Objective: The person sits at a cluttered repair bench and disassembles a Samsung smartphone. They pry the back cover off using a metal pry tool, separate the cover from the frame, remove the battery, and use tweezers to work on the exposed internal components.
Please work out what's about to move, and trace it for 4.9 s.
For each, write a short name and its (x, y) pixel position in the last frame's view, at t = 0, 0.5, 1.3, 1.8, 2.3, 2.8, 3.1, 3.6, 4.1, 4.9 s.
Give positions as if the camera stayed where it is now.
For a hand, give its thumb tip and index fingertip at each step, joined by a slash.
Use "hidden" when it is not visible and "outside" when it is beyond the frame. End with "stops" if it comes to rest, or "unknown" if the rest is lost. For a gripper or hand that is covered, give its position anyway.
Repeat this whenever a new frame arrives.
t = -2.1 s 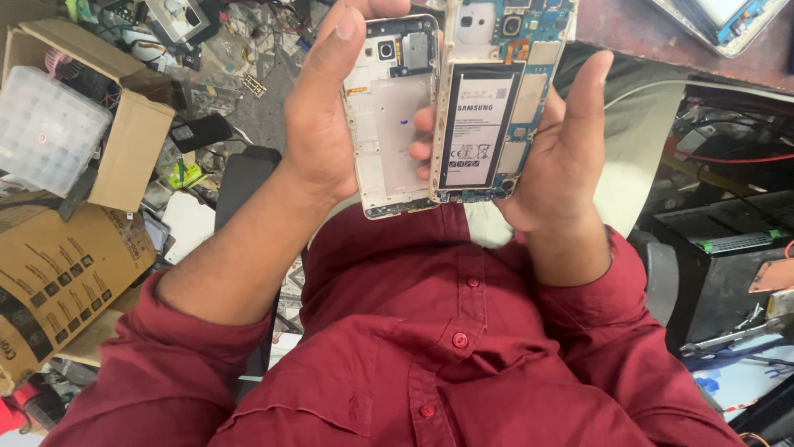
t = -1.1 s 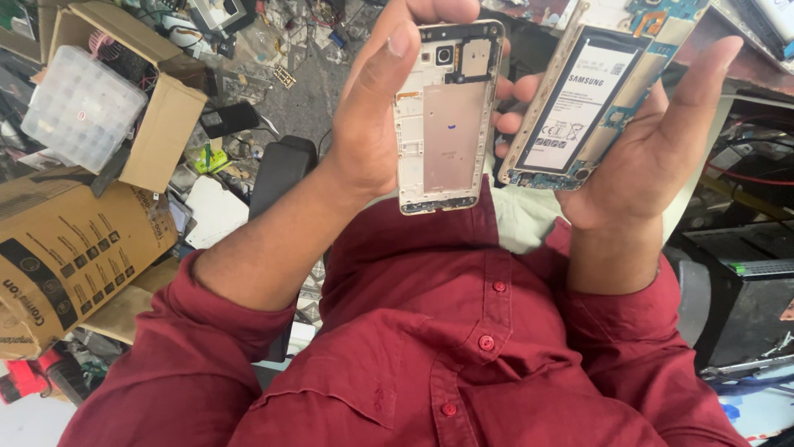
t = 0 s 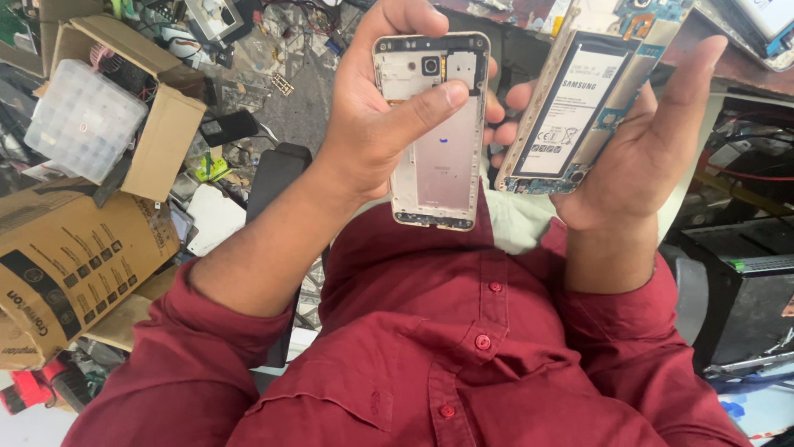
gold Samsung back cover: (433, 132) (437, 145) (425, 127) (427, 125) (432, 120) (437, 114) (437, 112) (430, 96) (413, 121) (424, 150)
Samsung phone body with battery: (589, 84) (575, 89) (536, 99) (537, 99) (544, 89) (552, 80) (565, 73) (602, 66) (594, 70) (456, 109)
left hand: (457, 93)/(433, 42) (471, 121)/(437, 37) (442, 99)/(408, 30) (449, 94)/(413, 27) (457, 92)/(424, 34) (452, 90)/(438, 30) (443, 90)/(439, 31) (378, 59)/outside (298, 17)/(413, 26) (430, 55)/(409, 29)
right hand: (728, 65)/(561, 71) (708, 68)/(555, 80) (621, 69)/(513, 64) (623, 68)/(514, 66) (627, 60)/(522, 57) (632, 55)/(538, 38) (646, 53)/(550, 45) (673, 82)/(575, 35) (670, 73)/(580, 27) (493, 133)/(452, 85)

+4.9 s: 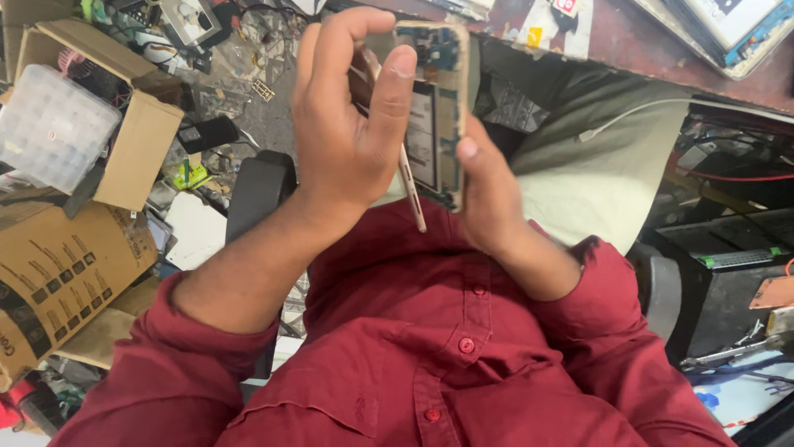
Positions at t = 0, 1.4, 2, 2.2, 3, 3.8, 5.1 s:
gold Samsung back cover: (399, 155) (442, 73) (457, 120) (429, 80) (398, 79) (414, 107) (433, 163)
Samsung phone body with battery: (432, 114) hidden (444, 131) (411, 88) (398, 79) hidden hidden
long SIM card tray: hidden (567, 1) (567, 1) (567, 1) outside (592, 10) (434, 213)
left hand: (402, 61)/(381, 36) (449, 78)/(421, 48) (447, 125)/(441, 72) (401, 63)/(399, 29) (361, 36)/(430, 8) (401, 30)/(421, 17) (457, 104)/(483, 83)
right hand: (468, 137)/(428, 90) (454, 131)/(454, 81) (473, 143)/(427, 124) (504, 90)/(511, 86) outside (590, 35)/(610, 38) (473, 229)/(457, 211)

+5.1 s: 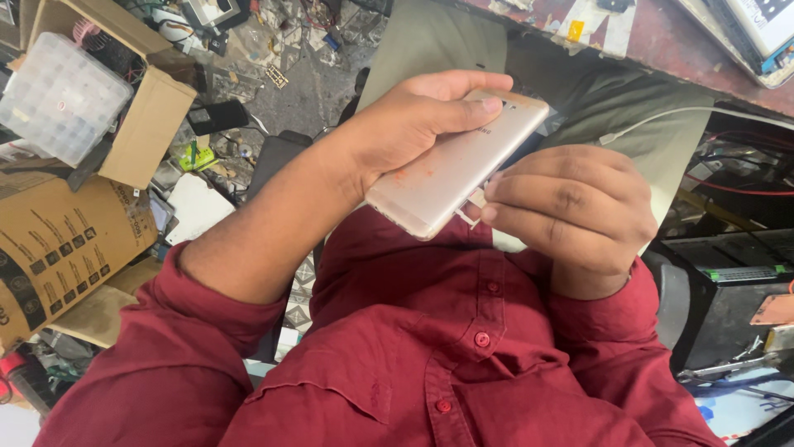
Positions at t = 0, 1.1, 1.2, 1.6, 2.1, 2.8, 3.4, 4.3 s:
gold Samsung back cover: (457, 161) (450, 163) (449, 160) (450, 161) (456, 138) (473, 162) (470, 170) (455, 151)
long SIM card tray: (473, 206) (463, 207) (463, 202) (463, 195) (486, 183) (511, 227) (488, 217) (479, 194)
left hand: (487, 106)/(510, 88) (488, 112)/(510, 95) (483, 108)/(504, 93) (489, 112)/(508, 99) (473, 156)/(487, 47) (474, 164)/(531, 74) (479, 170)/(526, 89) (474, 157)/(500, 70)
right hand: (502, 226)/(487, 207) (489, 210)/(481, 202) (482, 196)/(474, 195) (488, 212)/(484, 199) (507, 188)/(506, 190) (494, 217)/(519, 223) (496, 225)/(492, 216) (496, 200)/(490, 190)

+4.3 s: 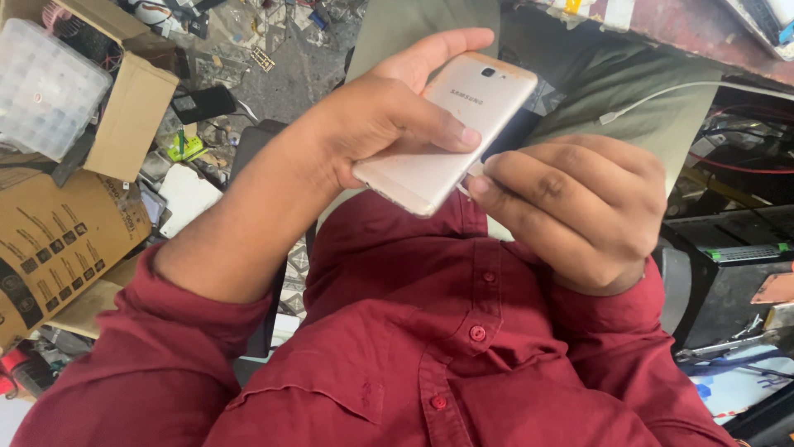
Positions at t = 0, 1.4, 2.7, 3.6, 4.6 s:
gold Samsung back cover: (445, 133) (464, 107) (457, 89) (444, 85) (432, 112)
left hand: (465, 139)/(494, 41) (463, 140)/outside (455, 108)/outside (460, 107)/outside (456, 153)/outside
right hand: (489, 186)/(482, 175) outside (501, 113)/(498, 105) (495, 102)/(485, 101) (556, 53)/(549, 51)

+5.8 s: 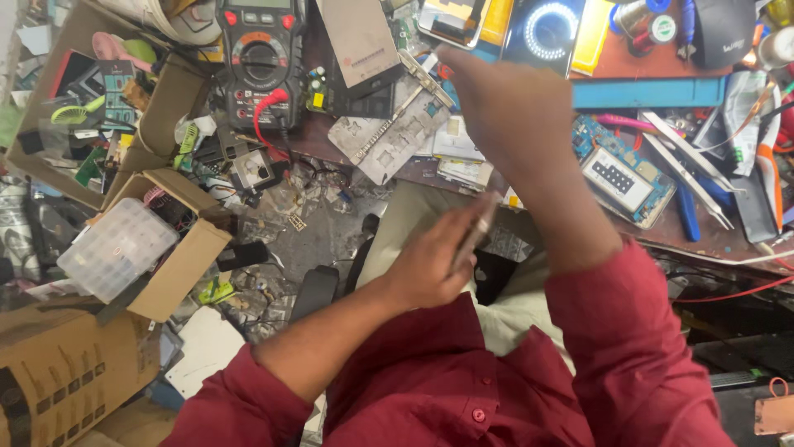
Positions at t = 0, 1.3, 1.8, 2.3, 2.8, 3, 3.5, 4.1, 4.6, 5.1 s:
gold Samsung back cover: (474, 236) (486, 241) (488, 243) (495, 275) (492, 278) (491, 282) (486, 281) (483, 245) (498, 273) (516, 257)
Samsung phone body with battery: hidden hidden hidden hidden hidden hidden hidden hidden (498, 273) (516, 257)
left hand: (468, 262)/(480, 191) (463, 273)/(496, 204) (462, 267)/(495, 208) (460, 290)/(503, 250) (461, 292)/(501, 250) (458, 294)/(499, 254) (451, 294)/(499, 251) (470, 264)/(497, 217) (495, 275)/(496, 242) (500, 238)/(496, 222)
right hand: (461, 81)/(447, 62) (431, 64)/(438, 62) (529, 95)/(528, 102) (505, 86)/(500, 84) (495, 74)/(494, 70) (497, 78)/(499, 77) (504, 64)/(507, 70) (583, 235)/(606, 230) (487, 309)/(484, 275) (550, 284)/(544, 269)

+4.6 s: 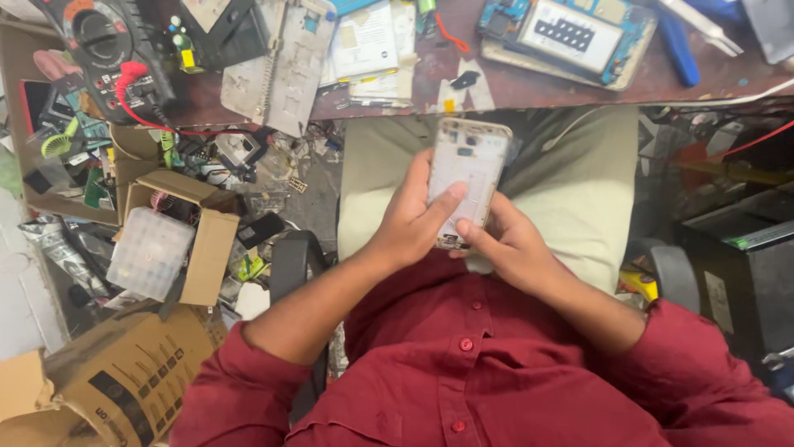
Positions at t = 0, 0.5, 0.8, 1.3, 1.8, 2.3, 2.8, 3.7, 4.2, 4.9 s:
gold Samsung back cover: (465, 184) (481, 160) (508, 164) (508, 175) (508, 183) (507, 174) (502, 186) (515, 203) (514, 172) (514, 171)
Samsung phone body with battery: (465, 184) (481, 160) (505, 174) (506, 183) (507, 184) (508, 185) (503, 212) (515, 207) (514, 175) (514, 171)
left hand: (458, 188)/(455, 149) (451, 145)/(445, 127) (476, 182)/(466, 157) (468, 176)/(460, 167) (484, 195)/(485, 184) (492, 193)/(487, 177) (497, 199)/(486, 181) (484, 187)/(498, 164) (468, 178)/(473, 144) (481, 178)/(479, 174)
right hand: (462, 226)/(456, 189) (529, 179)/(523, 163) (557, 167)/(559, 155) (540, 177)/(550, 162) (527, 190)/(533, 167) (532, 189)/(540, 162) (515, 203)/(521, 179) (526, 200)/(524, 181) (549, 163)/(552, 149) (553, 177)/(555, 155)

